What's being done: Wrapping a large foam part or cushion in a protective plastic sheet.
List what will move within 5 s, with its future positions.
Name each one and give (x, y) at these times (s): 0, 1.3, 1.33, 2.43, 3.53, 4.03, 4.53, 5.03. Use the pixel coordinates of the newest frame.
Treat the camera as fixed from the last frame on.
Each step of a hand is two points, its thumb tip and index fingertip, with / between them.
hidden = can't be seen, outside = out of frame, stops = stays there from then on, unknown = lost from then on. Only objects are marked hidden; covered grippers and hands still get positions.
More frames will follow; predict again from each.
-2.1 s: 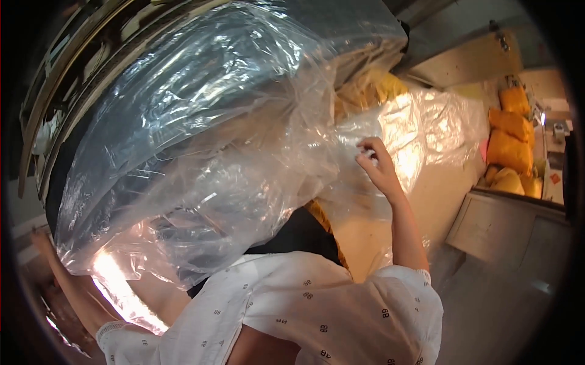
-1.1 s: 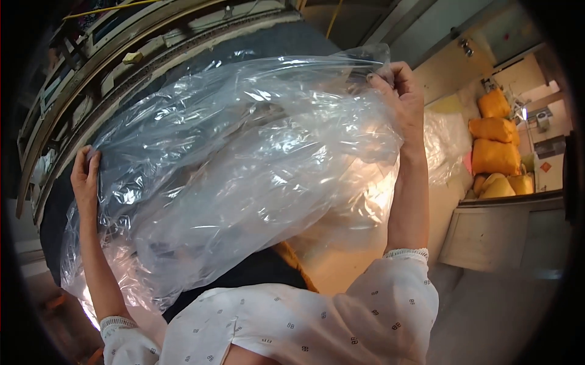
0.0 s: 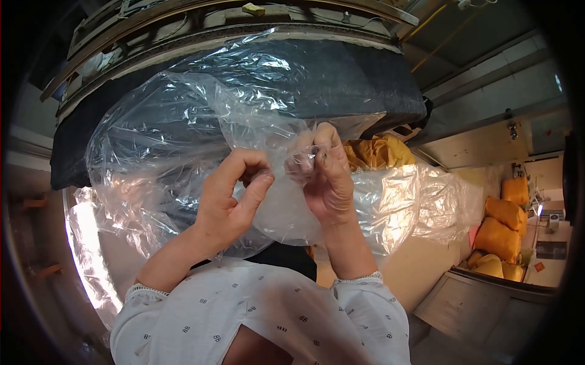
large clear plastic sheet: (224, 155) (239, 158) (240, 157) (231, 129) (229, 123) (221, 138) (245, 146) (249, 137)
left hand: (271, 183)/(267, 162) (263, 206)/(292, 163) (262, 202)/(290, 160) (225, 29)/(221, 31) (216, 27)/(214, 31) (215, 109)/(222, 110) (160, 91)/(156, 89) (145, 122)/(144, 123)
right hand: (324, 156)/(326, 153) (325, 185)/(326, 173) (326, 181)/(328, 170) (300, 26)/(303, 29) (331, 21)/(330, 30) (330, 66)/(322, 67) (418, 89)/(410, 91) (341, 46)/(344, 43)

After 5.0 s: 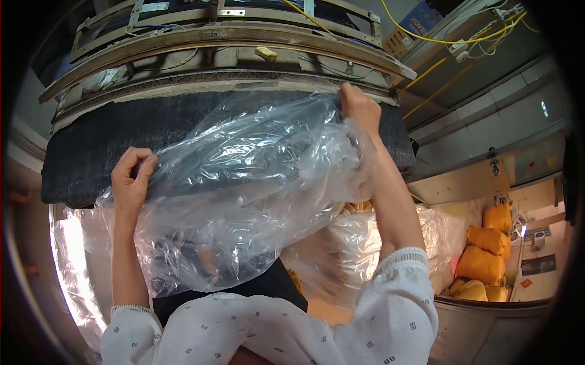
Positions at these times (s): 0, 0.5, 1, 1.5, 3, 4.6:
large clear plastic sheet: (251, 187) (208, 216) (209, 222) (198, 184) (197, 201) (182, 253)
left hand: (149, 161)/(147, 161) (91, 246)/(89, 249) (111, 251)/(114, 252) (95, 116)/(98, 118) (63, 169)/(63, 175) (237, 279)/(248, 278)
right hand: (340, 98)/(343, 95) (267, 114)/(272, 114) (262, 99)/(266, 98) (304, 77)/(306, 79) (300, 132)/(298, 138) (247, 243)/(237, 238)

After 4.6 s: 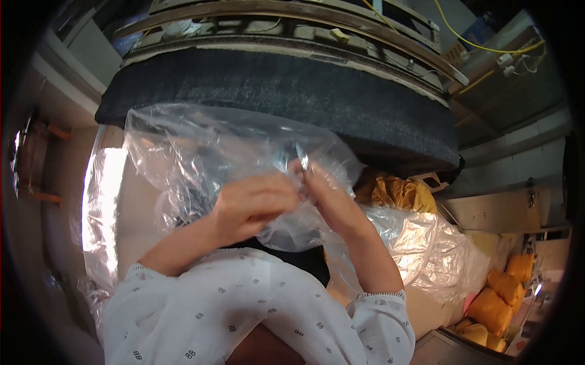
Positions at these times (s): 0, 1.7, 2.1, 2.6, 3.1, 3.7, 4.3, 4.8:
large clear plastic sheet: (238, 169) (247, 144) (253, 150) (211, 150) (241, 149) (280, 169) (272, 157) (249, 167)
left hand: (281, 209)/(294, 205) (112, 73)/(111, 73) (115, 64)/(117, 65) (117, 66)/(118, 68) (118, 66)/(118, 66) (123, 65)/(123, 65) (110, 75)/(109, 77) (103, 77)/(103, 79)
right hand: (302, 176)/(292, 173) (451, 114)/(457, 116) (259, 222)/(255, 201) (354, 170)/(365, 157) (306, 216)/(321, 205) (492, 225)/(491, 228) (406, 149)/(428, 137) (370, 192)/(367, 197)

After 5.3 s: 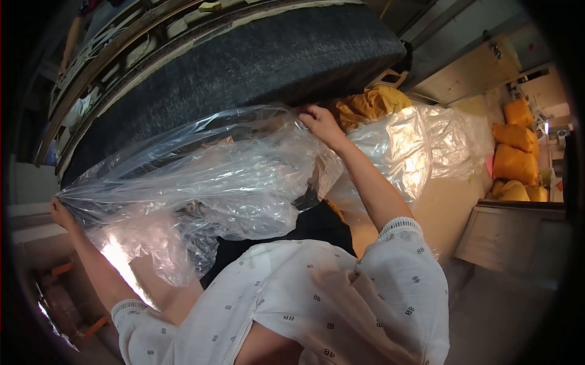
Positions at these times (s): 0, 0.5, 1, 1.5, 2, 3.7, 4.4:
large clear plastic sheet: (201, 182) (223, 125) (210, 173) (193, 175) (170, 158) (221, 131) (209, 147)
left hand: (54, 198)/(56, 198) (64, 186)/(65, 183) (59, 262)/(54, 258) (65, 264)/(64, 257) (61, 170)/(63, 170) (80, 163)/(77, 156) (94, 169)/(90, 177)
right hand: (303, 116)/(302, 110) outside (300, 47)/(307, 32) (301, 17)/(302, 14) outside/(330, 0) (336, 73)/(333, 53) (302, 47)/(304, 23)

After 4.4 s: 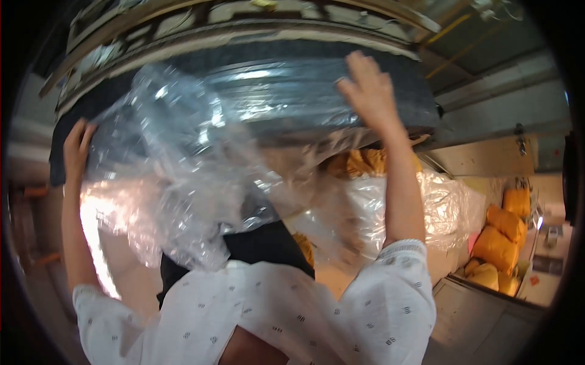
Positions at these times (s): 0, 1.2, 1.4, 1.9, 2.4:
large clear plastic sheet: (210, 155) (223, 143) (232, 147) (202, 156) (178, 148)
left hand: (90, 126)/(84, 132) (95, 118)/(93, 121) (97, 116)/(98, 117) (48, 201)/(47, 196) (36, 165)/(40, 156)
right hand: (343, 85)/(355, 60) (376, 156)/(376, 161) (372, 103)/(378, 83) (335, 70)/(340, 66) (351, 15)/(350, 15)

